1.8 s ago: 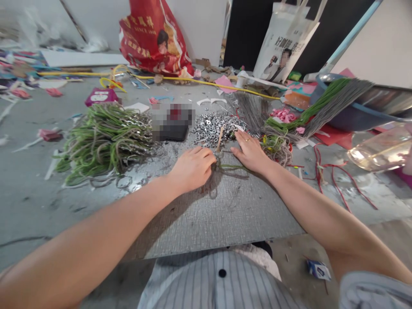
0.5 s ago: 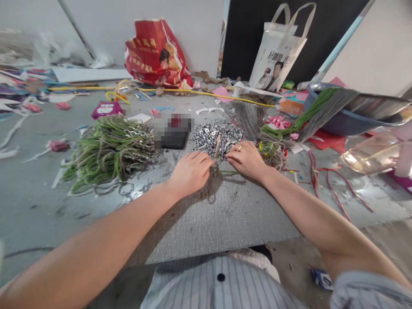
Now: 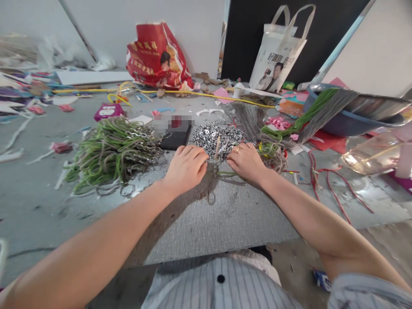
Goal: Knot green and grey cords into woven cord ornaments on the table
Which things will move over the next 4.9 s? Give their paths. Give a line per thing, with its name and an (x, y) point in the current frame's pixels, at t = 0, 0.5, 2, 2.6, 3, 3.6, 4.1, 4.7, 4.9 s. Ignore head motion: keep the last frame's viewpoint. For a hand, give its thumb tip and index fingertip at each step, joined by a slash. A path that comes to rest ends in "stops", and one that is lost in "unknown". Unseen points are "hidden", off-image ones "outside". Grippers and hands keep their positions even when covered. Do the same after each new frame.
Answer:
left hand: (205, 161)/(207, 161) (208, 171)/(208, 177) (210, 174)/(208, 179) (212, 175)/(209, 181) (211, 175)/(209, 180) (208, 172)/(212, 175) (213, 159)/(208, 166) (210, 170)/(210, 177) (214, 167)/(212, 175)
right hand: (227, 159)/(230, 162) (219, 173)/(221, 175) (215, 182)/(220, 184) (215, 180)/(220, 183) (220, 174)/(224, 178) (242, 171)/(244, 175) (222, 166)/(227, 167) (224, 162)/(223, 160) (223, 171)/(211, 160)

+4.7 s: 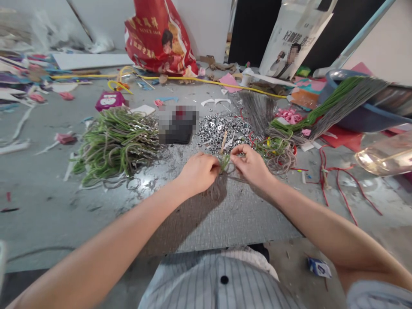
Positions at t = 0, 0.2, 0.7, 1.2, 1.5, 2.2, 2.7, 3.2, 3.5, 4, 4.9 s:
green and grey cord ornament: (223, 164) (222, 167) (224, 166) (224, 167) (224, 168) (224, 167) (223, 169) (224, 169) (223, 169) (223, 168) (216, 175)
left hand: (216, 167)/(215, 174) (220, 165)/(218, 173) (221, 165)/(217, 172) (222, 168)/(217, 173) (221, 165)/(216, 173) (218, 174)/(218, 178) (217, 178)/(215, 178) (218, 179)/(215, 179) (218, 179)/(216, 179) (217, 177)/(215, 180) (194, 179)/(189, 182)
right hand: (230, 159)/(229, 157) (229, 169)/(217, 158) (226, 166)/(219, 165) (225, 165)/(220, 167) (226, 170)/(220, 168) (226, 174)/(224, 175) (228, 176)/(228, 180) (229, 175)/(229, 179) (227, 178)/(227, 182) (224, 179)/(223, 179) (222, 180)/(222, 179)

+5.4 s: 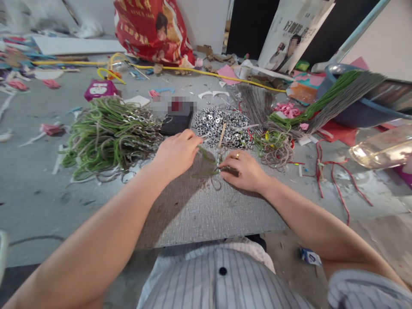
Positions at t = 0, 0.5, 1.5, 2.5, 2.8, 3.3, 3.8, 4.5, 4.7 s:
green and grey cord ornament: (213, 167) (215, 168) (222, 164) (226, 164) (225, 163) (223, 163) (223, 163) (219, 169) (218, 169)
left hand: (194, 150)/(199, 146) (196, 150)/(197, 153) (224, 162)/(223, 171) (223, 165)/(223, 171) (221, 165)/(222, 172) (219, 163)/(220, 171) (219, 165)/(220, 172) (210, 169)/(213, 174) (209, 171)/(212, 176)
right hand: (221, 172)/(220, 169) (224, 165)/(223, 166) (221, 165)/(228, 166) (227, 160)/(228, 167) (227, 160)/(229, 168) (227, 159)/(227, 165) (227, 160)/(225, 165) (221, 174)/(222, 170) (220, 175)/(221, 171)

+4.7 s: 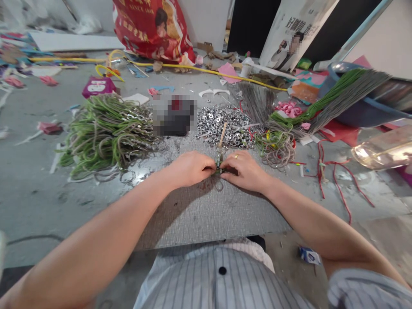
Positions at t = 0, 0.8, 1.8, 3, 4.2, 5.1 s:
right hand: (221, 175)/(221, 171) (220, 173)/(221, 171) (226, 166)/(224, 167) (220, 177)/(224, 170) (224, 171)/(225, 174) (225, 171)/(226, 174)

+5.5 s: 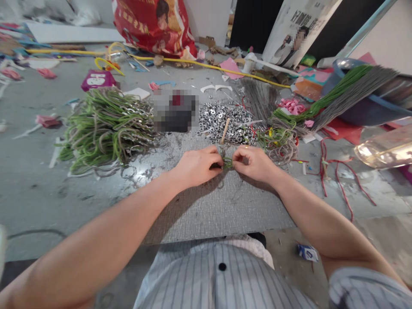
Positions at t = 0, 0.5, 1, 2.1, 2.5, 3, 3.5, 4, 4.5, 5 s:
left hand: (218, 169)/(219, 168) (212, 172)/(206, 171) (200, 170)/(198, 174) (207, 163)/(213, 162) (207, 162)/(214, 161) (211, 165)/(219, 164) (218, 171)/(220, 167) stops
right hand: (235, 164)/(236, 166) (235, 164)/(237, 168) (243, 163)/(243, 166) (244, 155)/(242, 157) (242, 149)/(238, 151) (234, 135)/(230, 138) (236, 175)/(230, 179) (230, 163)/(230, 168) (226, 162)/(224, 166) (226, 170)/(227, 173)

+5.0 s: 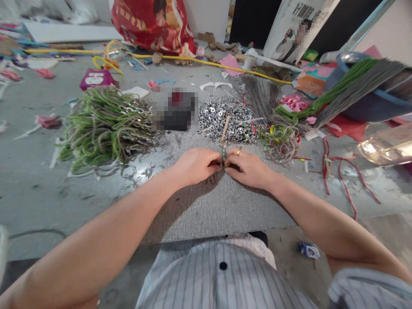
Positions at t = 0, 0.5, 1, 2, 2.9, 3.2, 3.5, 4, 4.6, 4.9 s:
right hand: (226, 168)/(227, 171) (226, 170)/(229, 172) (227, 163)/(227, 167) (231, 181)/(230, 161) (219, 183)/(208, 183) (221, 172)/(220, 177) (230, 155)/(228, 156) (222, 166)/(227, 165) (224, 171)/(225, 169) (225, 171)/(227, 170)

